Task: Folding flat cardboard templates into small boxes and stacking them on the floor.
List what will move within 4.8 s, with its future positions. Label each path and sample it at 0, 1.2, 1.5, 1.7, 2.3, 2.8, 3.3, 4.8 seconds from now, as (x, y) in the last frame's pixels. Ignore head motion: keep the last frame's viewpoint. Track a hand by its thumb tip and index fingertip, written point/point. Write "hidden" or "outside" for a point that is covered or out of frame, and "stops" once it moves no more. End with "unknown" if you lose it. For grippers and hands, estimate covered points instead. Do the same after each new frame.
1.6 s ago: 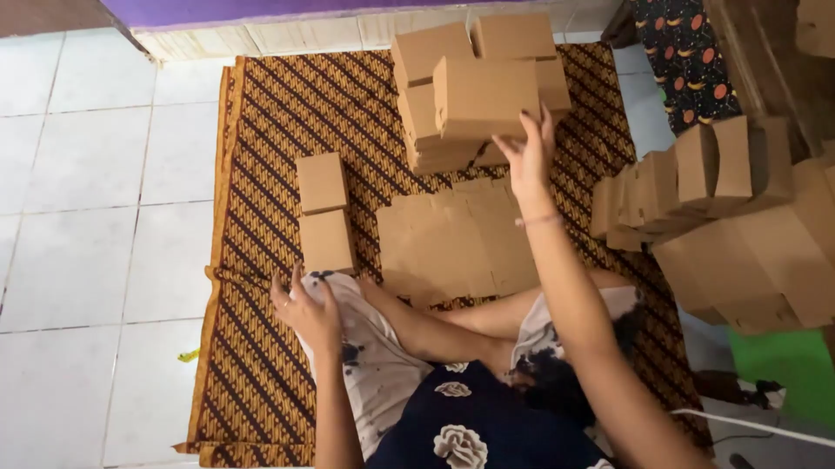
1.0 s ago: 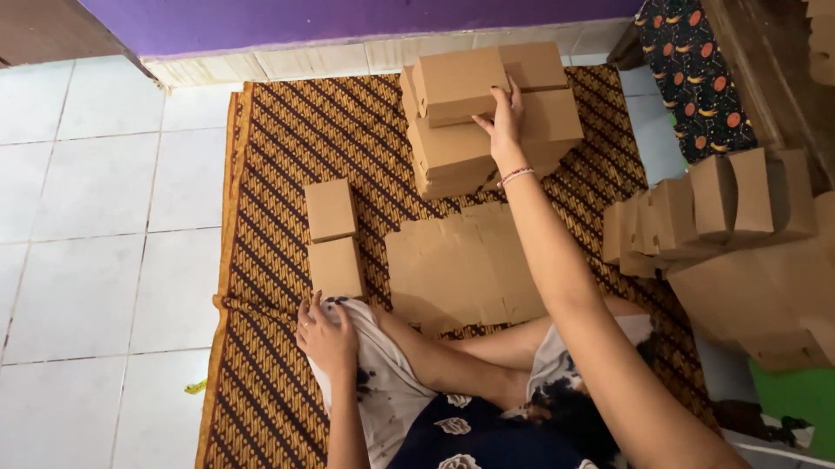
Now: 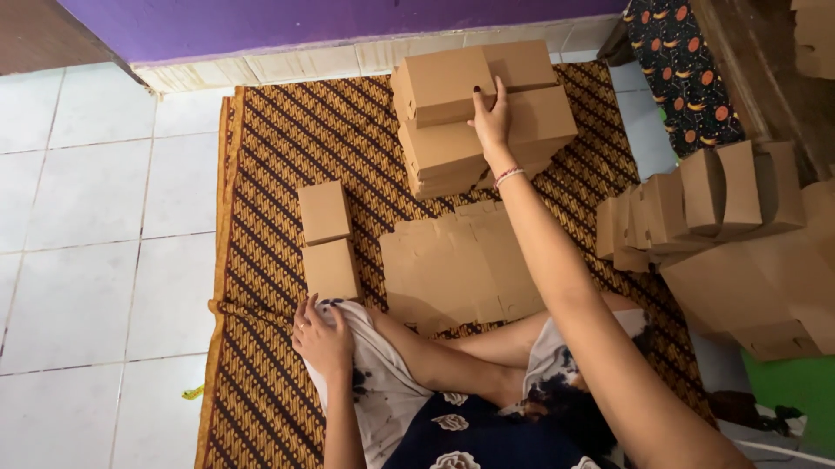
die-cut cardboard box template: (463, 267) (463, 267) (463, 267) (463, 267) (466, 267) (467, 266) (481, 263) (499, 353)
left hand: (333, 309)/(316, 298) (332, 308)/(318, 295) (332, 308)/(319, 296) (330, 307)/(317, 296) (327, 310)/(313, 300) (323, 316)/(308, 306) (327, 315)/(311, 304) (452, 380)/(484, 341)
right hand: (475, 90)/(495, 76) (420, 174)/(395, 155) (417, 175)/(394, 151) (429, 195)/(416, 173) (529, 271)/(561, 260) (539, 274)/(550, 266) (540, 258)/(545, 240) (576, 308)/(589, 263)

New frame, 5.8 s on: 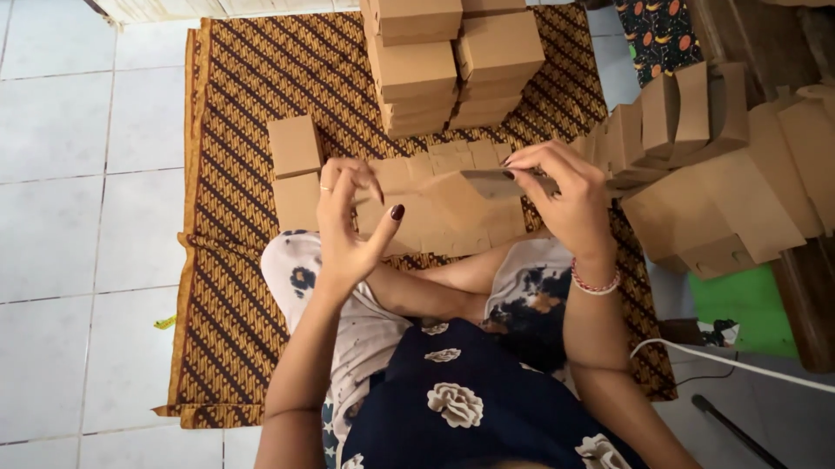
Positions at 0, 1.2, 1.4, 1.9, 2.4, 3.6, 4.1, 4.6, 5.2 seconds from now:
die-cut cardboard box template: (457, 202) (427, 172) (426, 173) (427, 173) (428, 174) (425, 169) (444, 173) (475, 159) (458, 171)
left hand: (406, 209)/(382, 199) (450, 208)/(457, 188) (454, 209)/(459, 188) (460, 207)/(465, 189) (463, 205)/(466, 189) (460, 207)/(447, 177) (405, 193)/(452, 179) (415, 196)/(425, 170) (471, 250)/(464, 224)
right hand: (509, 167)/(513, 169) (493, 176)/(505, 186) (487, 179)/(500, 190) (486, 180)/(497, 189) (484, 182)/(490, 190) (461, 189)/(463, 189) (532, 161)/(533, 159) (568, 156)/(569, 163) (560, 163)/(573, 131)

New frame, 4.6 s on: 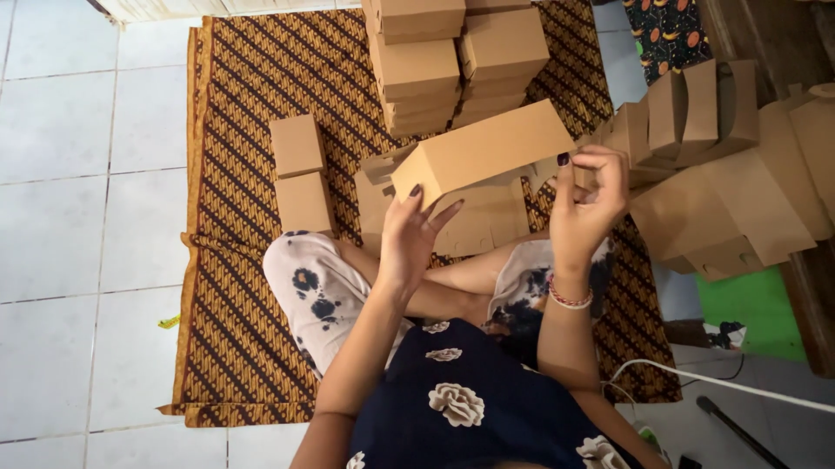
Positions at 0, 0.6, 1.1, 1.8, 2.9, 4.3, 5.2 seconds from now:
die-cut cardboard box template: (476, 156) (460, 169) (440, 174) (445, 172) (420, 201) (421, 199) (424, 194)
left hand: (416, 194)/(426, 168) (473, 249)/(465, 223) (471, 249)/(466, 235) (474, 241)/(465, 236) (470, 198)/(477, 198) (461, 198)/(467, 190) (452, 196)/(458, 197)
right hand: (571, 153)/(572, 160) (562, 160)/(576, 128) (503, 266)/(519, 222) (483, 208)/(489, 210) (482, 178)/(487, 183) (480, 187)/(484, 193) (494, 192)/(496, 194)

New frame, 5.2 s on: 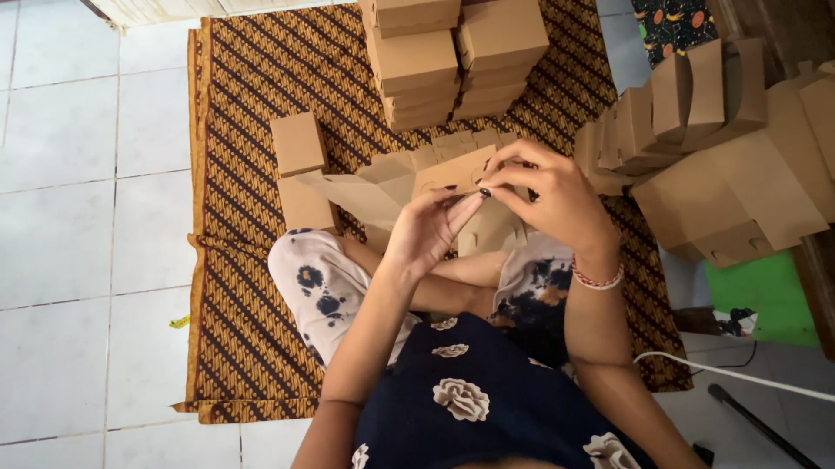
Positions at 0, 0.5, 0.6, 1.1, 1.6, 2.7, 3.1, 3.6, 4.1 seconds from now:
die-cut cardboard box template: (420, 191) (421, 195) (421, 195) (420, 202) (457, 198) (451, 191) (437, 174) (426, 181) (429, 182)
left hand: (449, 192)/(454, 193) (464, 193)/(471, 196) (467, 197)/(484, 191) (476, 201)/(478, 186) (421, 174)/(455, 169) (406, 189)/(424, 187) (439, 184)/(435, 165) (448, 192)/(450, 174) (452, 194)/(449, 181)
right hand: (490, 187)/(492, 189) (486, 199)/(478, 180) (475, 205)/(462, 184) (474, 189)/(460, 188) (498, 161)/(488, 163) (493, 162)/(487, 168) (484, 150)/(481, 151) (474, 162)/(474, 162) (474, 163)/(475, 166)

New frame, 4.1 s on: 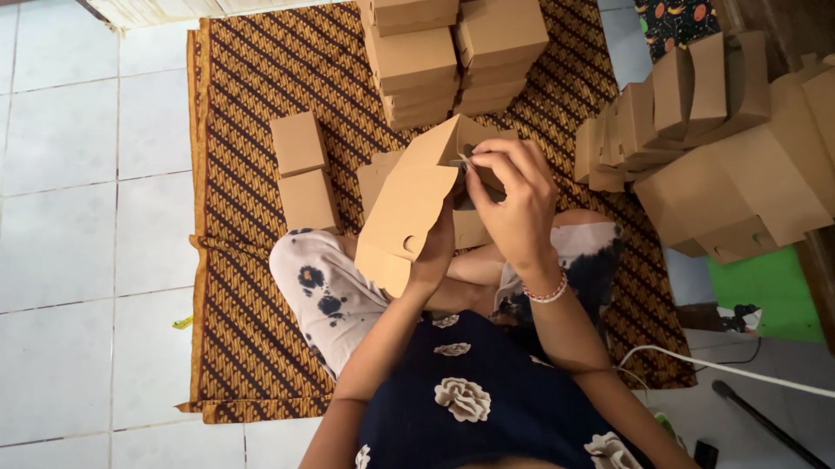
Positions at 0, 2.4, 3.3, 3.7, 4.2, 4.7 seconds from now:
die-cut cardboard box template: (425, 182) (407, 179) (411, 187) (430, 183) (440, 199) (444, 203)
left hand: (449, 194)/(446, 181) (440, 186)/(424, 179) (462, 201)/(453, 204) (467, 194)/(467, 187) (410, 161)/(434, 194) (419, 175)/(429, 194)
right hand: (469, 163)/(471, 166) (464, 188)/(455, 180) (419, 207)/(424, 209) (466, 166)/(464, 163) (459, 171)/(460, 173) (458, 171)/(458, 176)

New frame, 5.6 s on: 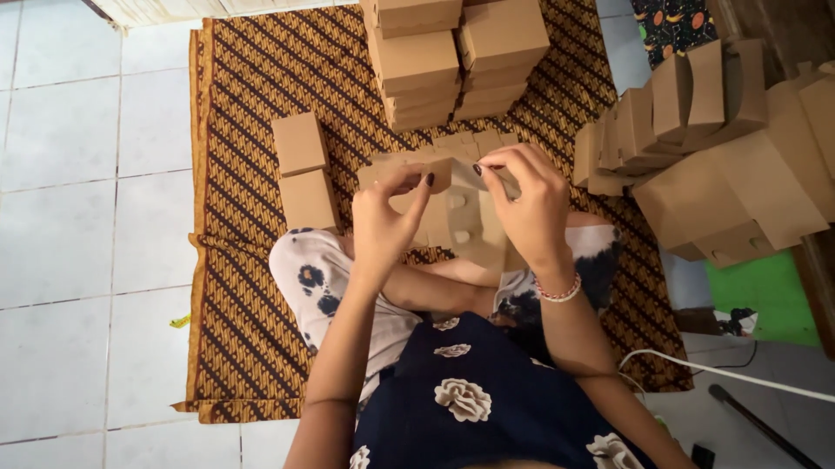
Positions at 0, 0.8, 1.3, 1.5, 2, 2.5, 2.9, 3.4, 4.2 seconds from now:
die-cut cardboard box template: (465, 208) (440, 177) (440, 175) (440, 175) (435, 172) (434, 172) (434, 172) (441, 166) (482, 158)
left hand: (429, 180)/(427, 167) (455, 193)/(459, 167) (456, 191)/(459, 169) (457, 188)/(458, 168) (454, 186)/(454, 166) (453, 181)/(452, 162) (459, 187)/(456, 163) (476, 193)/(470, 164) (421, 186)/(369, 157)
right hand: (482, 164)/(482, 166) (480, 166)/(485, 164) (481, 166)/(485, 167) (479, 168)/(483, 168) (474, 170)/(474, 167) (477, 163)/(479, 165) (473, 169)/(470, 169) (470, 175)/(478, 176) (588, 156)/(620, 133)

